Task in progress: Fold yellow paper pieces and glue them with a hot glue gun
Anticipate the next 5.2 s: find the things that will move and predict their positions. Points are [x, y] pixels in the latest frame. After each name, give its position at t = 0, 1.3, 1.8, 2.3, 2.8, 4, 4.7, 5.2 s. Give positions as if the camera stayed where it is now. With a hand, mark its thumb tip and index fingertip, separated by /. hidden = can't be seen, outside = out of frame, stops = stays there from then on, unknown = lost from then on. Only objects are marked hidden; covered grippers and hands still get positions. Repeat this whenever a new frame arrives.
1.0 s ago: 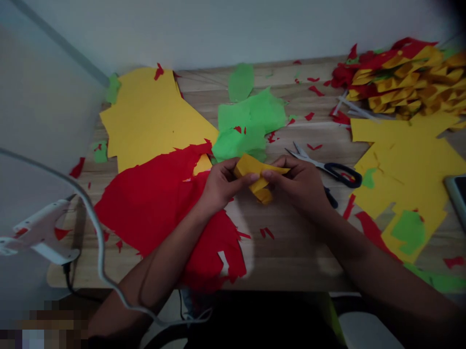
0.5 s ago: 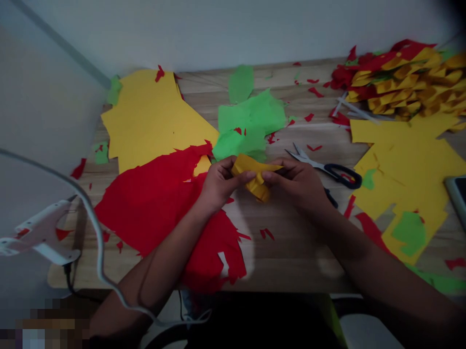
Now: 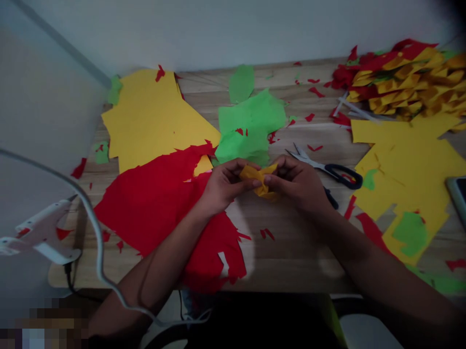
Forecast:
small folded yellow paper piece: [261, 180] [256, 174] [254, 183] [245, 173] [258, 159] stops
left hand: [267, 186]/[258, 173] [260, 172]/[252, 170] [258, 177]/[253, 168] [244, 159]/[233, 156] [250, 168]/[244, 146] [259, 173]/[253, 165] stops
right hand: [257, 182]/[270, 180] [265, 172]/[269, 153] [262, 180]/[257, 163] [258, 193]/[253, 188] [264, 173]/[265, 159] [266, 176]/[262, 177] [262, 178]/[260, 171] [265, 175]/[260, 178]

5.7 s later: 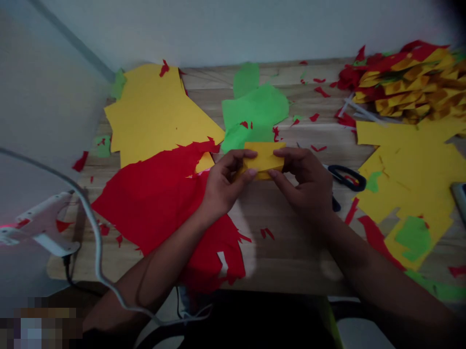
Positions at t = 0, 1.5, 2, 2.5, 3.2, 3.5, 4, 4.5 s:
small folded yellow paper piece: [263, 159] [267, 187] [271, 182] [252, 160] [250, 163] [248, 160] [255, 146] [262, 146]
left hand: [260, 170]/[256, 158] [262, 174]/[264, 157] [267, 175]/[263, 181] [251, 159]/[243, 163] [262, 178]/[254, 166] [256, 170]/[245, 161] [242, 153]/[236, 150] [267, 173]/[249, 180]
right hand: [271, 172]/[272, 155] [275, 168]/[278, 144] [274, 162]/[279, 144] [292, 155]/[290, 143] [260, 174]/[271, 177] [254, 183]/[266, 176] [263, 173]/[274, 164] [262, 173]/[273, 166]

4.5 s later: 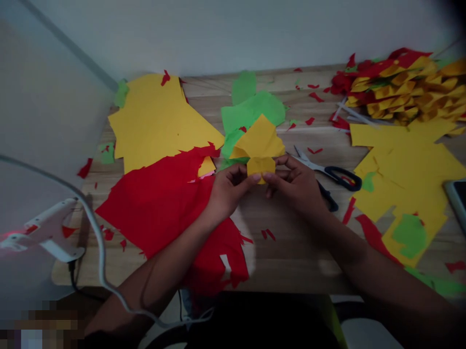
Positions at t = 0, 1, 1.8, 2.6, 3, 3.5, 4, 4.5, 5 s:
small folded yellow paper piece: [260, 150] [262, 151] [272, 164] [265, 172] [261, 181] [263, 188] [258, 178] stops
left hand: [266, 176]/[249, 182] [264, 174]/[254, 181] [263, 187]/[251, 195] [252, 172]/[248, 168] [256, 176]/[252, 161] [256, 179]/[257, 176] [253, 172]/[250, 175] [255, 175]/[255, 175] [254, 177]/[253, 175]
right hand: [261, 175]/[272, 169] [259, 177]/[268, 178] [278, 172]/[278, 154] [273, 168]/[276, 147] [260, 179]/[257, 168] [259, 177]/[258, 178] [261, 180]/[257, 172] [262, 177]/[258, 176] [265, 185]/[256, 183]

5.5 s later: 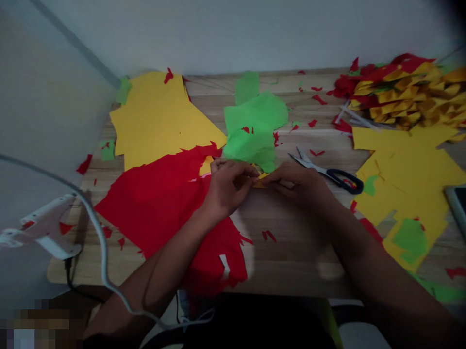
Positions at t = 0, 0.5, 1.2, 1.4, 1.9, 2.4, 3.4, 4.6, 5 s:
right hand: [268, 183]/[262, 186] [268, 180]/[258, 181] [264, 177]/[263, 175] [262, 182]/[259, 178] [261, 182]/[260, 175] [262, 185]/[260, 179] [264, 183]/[262, 185] stops

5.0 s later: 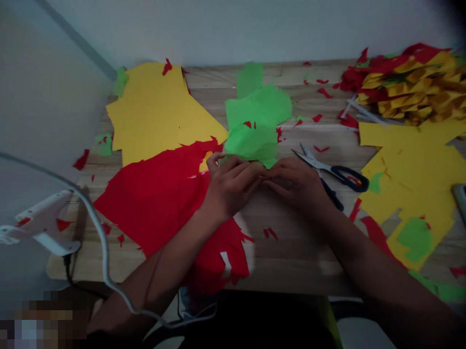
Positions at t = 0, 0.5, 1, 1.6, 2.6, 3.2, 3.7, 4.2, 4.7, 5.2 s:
left hand: [262, 176]/[263, 174] [261, 175]/[265, 174] [261, 174]/[259, 175] [260, 175]/[258, 177] [257, 165]/[255, 172] [255, 164]/[253, 170] [250, 163]/[250, 163] [256, 167]/[257, 166] [260, 170]/[261, 168] [266, 176]/[261, 165]
right hand: [263, 181]/[262, 180] [262, 177]/[260, 173] [264, 177]/[261, 180] [265, 178]/[264, 179] [280, 170]/[283, 153] [265, 178]/[270, 158] [259, 182]/[271, 168] [262, 179]/[261, 176] [263, 177]/[268, 184] [266, 173]/[264, 166]

